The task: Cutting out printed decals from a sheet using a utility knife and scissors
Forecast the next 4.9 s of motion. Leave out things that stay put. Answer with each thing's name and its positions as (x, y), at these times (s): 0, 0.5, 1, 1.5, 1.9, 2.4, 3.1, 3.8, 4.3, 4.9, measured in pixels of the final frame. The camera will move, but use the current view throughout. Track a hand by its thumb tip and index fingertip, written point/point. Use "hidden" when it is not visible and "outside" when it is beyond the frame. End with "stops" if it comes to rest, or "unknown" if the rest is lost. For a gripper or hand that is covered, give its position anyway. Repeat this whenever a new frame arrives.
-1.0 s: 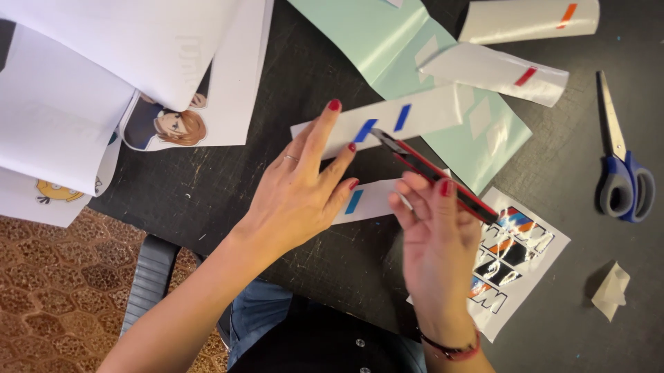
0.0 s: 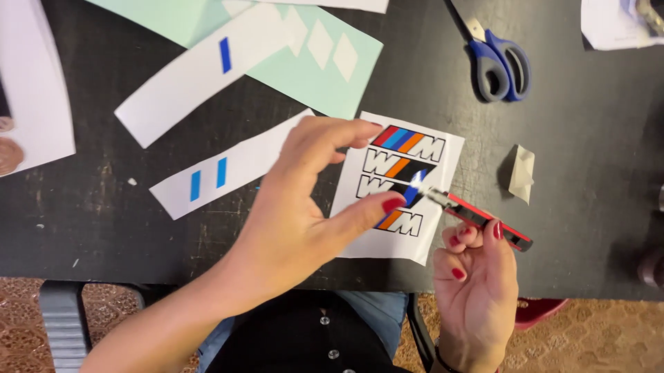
red and black utility knife: (474, 214) (459, 228) (448, 221) (446, 220) (446, 220) (445, 219) (445, 218) (445, 218) (445, 217) (525, 234)
dark blue vinyl stripe: (413, 191) (421, 180) (408, 172) (405, 171) (404, 170) (403, 170) (403, 169) (405, 163) stops
left hand: (392, 202)/(376, 134) (380, 206)/(388, 162) (384, 203)/(386, 154) (384, 202)/(386, 155) (383, 201)/(386, 154) (383, 201)/(385, 154) (382, 201)/(386, 153) (386, 198)/(392, 164) stops
right hand: (497, 227)/(476, 232) (466, 241)/(455, 235) (457, 231)/(446, 228) (454, 230)/(442, 225) (453, 229)/(441, 225) (452, 229)/(440, 225) (452, 228)/(439, 224) (452, 228)/(441, 224) (452, 226)/(437, 222) (528, 253)/(530, 249)

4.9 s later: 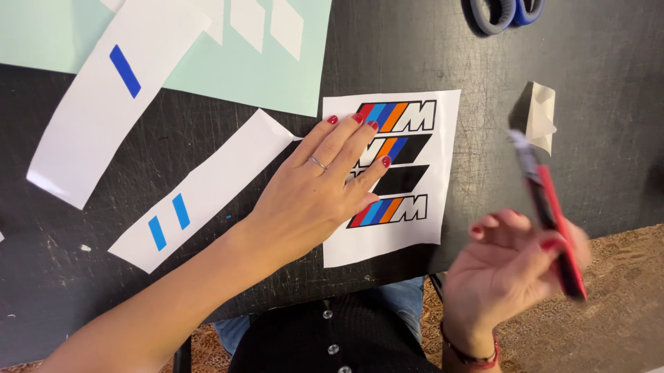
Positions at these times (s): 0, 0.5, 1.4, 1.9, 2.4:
red and black utility knife: (550, 214) (421, 178) (443, 150) (450, 147) (475, 160)
left hand: (381, 193)/(382, 159) (380, 195)/(370, 147) (378, 196)/(361, 160) (376, 195)/(362, 160) (395, 193)/(385, 153)
right hand: (556, 240)/(557, 229) (397, 192)/(395, 205) (416, 161)/(412, 158) (422, 162)/(409, 144) (446, 168)/(441, 162)

